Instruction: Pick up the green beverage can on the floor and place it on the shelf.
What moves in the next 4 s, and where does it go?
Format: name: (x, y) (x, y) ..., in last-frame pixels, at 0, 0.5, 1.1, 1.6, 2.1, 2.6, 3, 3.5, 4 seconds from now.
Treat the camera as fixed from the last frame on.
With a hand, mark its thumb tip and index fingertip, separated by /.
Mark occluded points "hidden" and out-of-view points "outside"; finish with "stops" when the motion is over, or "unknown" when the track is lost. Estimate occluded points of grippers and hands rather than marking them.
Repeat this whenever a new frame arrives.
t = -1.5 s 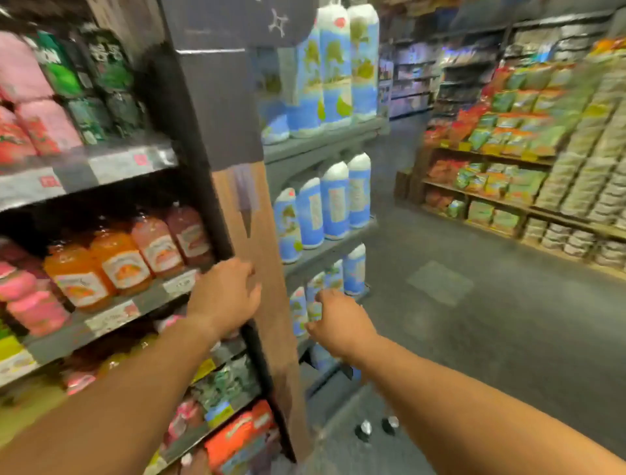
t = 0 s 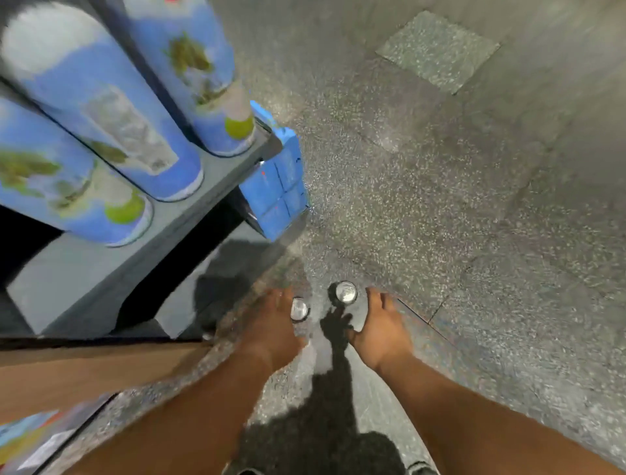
bright green beverage can: (298, 309) (300, 306) (292, 326) hidden hidden hidden hidden hidden hidden
dark green beverage can: (344, 293) (339, 292) (348, 307) hidden hidden hidden hidden hidden hidden
left hand: (301, 333)/(288, 285) (296, 320)/(303, 294) (289, 344)/(293, 300) unknown
right hand: (347, 326)/(370, 288) (347, 302)/(344, 277) (344, 323)/(352, 289) unknown

